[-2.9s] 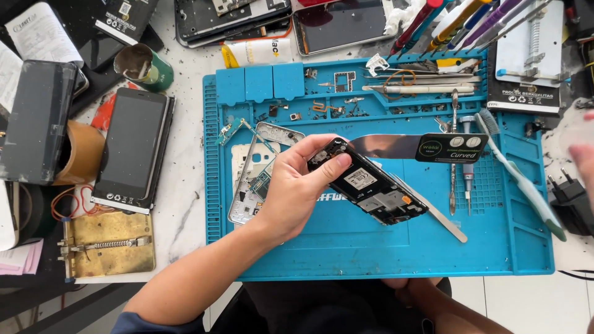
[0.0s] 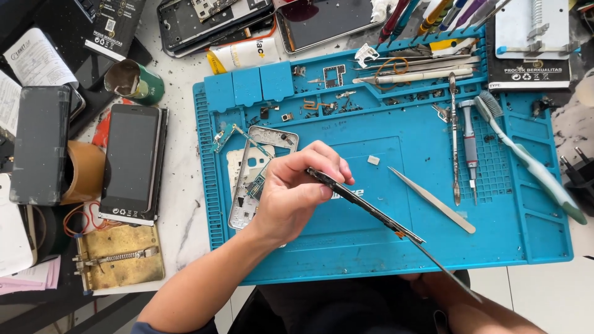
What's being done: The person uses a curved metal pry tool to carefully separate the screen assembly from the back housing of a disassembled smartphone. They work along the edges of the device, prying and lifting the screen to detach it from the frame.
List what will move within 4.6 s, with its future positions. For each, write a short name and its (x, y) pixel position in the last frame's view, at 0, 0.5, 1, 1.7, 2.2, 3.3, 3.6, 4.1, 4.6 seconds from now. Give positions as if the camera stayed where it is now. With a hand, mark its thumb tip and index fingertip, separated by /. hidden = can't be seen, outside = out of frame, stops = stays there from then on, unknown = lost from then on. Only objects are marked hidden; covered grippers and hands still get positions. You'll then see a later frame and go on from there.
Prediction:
black smartphone screen assembly: (364, 205) (353, 204) (335, 205) (338, 207) (340, 209) (339, 217) (341, 218) stops
curved metal pry tool with black handle: (445, 271) (424, 194) (383, 187) (374, 187) (373, 186) (378, 193) stops
left hand: (331, 192)/(339, 180) (338, 185)/(340, 164) (337, 177)/(342, 152) (343, 183)/(349, 158) (344, 183)/(350, 160) (352, 195)/(363, 175) (352, 197)/(365, 176) (355, 197)/(367, 176) (358, 196)/(368, 175)

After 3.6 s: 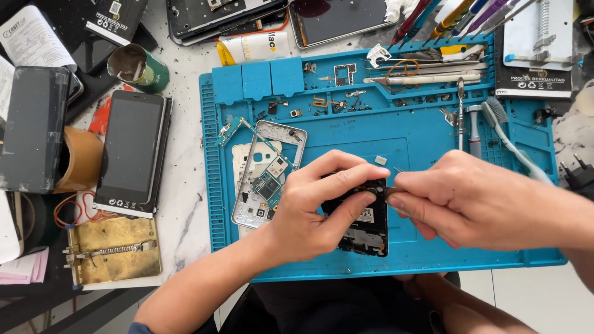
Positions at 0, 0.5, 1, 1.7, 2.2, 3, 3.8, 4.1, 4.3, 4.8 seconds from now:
curved metal pry tool with black handle: (393, 191) (393, 192) (393, 194) (431, 215) (430, 225) (429, 215) (419, 226) (420, 214) (412, 207) (409, 215)
left hand: (369, 193)/(384, 172) (371, 193)/(386, 172) (374, 192)/(387, 172) (377, 182)/(372, 161) (382, 191)/(374, 176) (380, 186)/(372, 170) (382, 194)/(371, 181) (378, 184)/(370, 167) (372, 178)/(363, 164) (376, 181)/(369, 166)
right hand: (392, 206)/(425, 223) (393, 208)/(422, 222) (395, 211)/(418, 221) (409, 179)/(410, 211) (400, 193)/(413, 226) (409, 194)/(412, 222) (393, 205)/(404, 231) (409, 197)/(419, 231) (406, 195)/(412, 225) (398, 205)/(389, 228)

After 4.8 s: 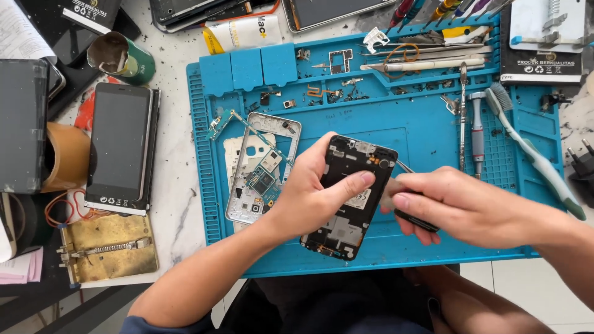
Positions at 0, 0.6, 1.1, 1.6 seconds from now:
black smartphone screen assembly: (349, 198) (347, 195) (344, 198) (373, 164)
curved metal pry tool with black handle: (407, 209) (397, 214) (396, 210) (417, 184)
left hand: (372, 175)/(365, 159) (368, 169)/(361, 153) (366, 172)/(355, 157) (376, 186)/(379, 155)
right hand: (396, 198)/(386, 222) (381, 198)/(400, 230) (386, 207)/(413, 229) (416, 180)/(418, 210)

